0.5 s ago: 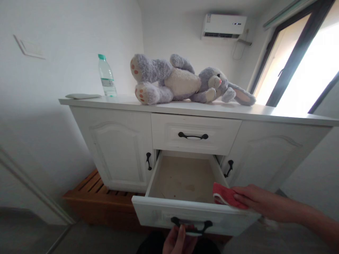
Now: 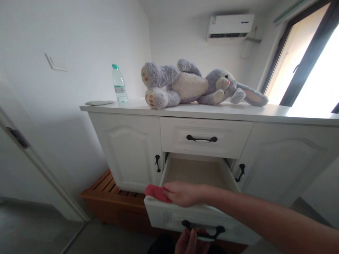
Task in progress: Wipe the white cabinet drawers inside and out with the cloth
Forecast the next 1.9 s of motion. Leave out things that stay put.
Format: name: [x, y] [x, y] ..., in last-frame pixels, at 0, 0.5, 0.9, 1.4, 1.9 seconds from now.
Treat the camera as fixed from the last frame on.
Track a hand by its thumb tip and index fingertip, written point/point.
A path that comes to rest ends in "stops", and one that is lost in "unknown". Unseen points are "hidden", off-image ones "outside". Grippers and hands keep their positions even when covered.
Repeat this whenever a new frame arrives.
red cloth: [157, 193] [179, 201] [237, 185] [269, 176] [164, 166]
white drawer with black handle: hidden [206, 211] [200, 191] [197, 166] [201, 165]
right hand: [163, 196]/[167, 203] [192, 217]/[184, 209] [258, 197]/[242, 191] [276, 188]/[279, 177] [170, 172]/[165, 170]

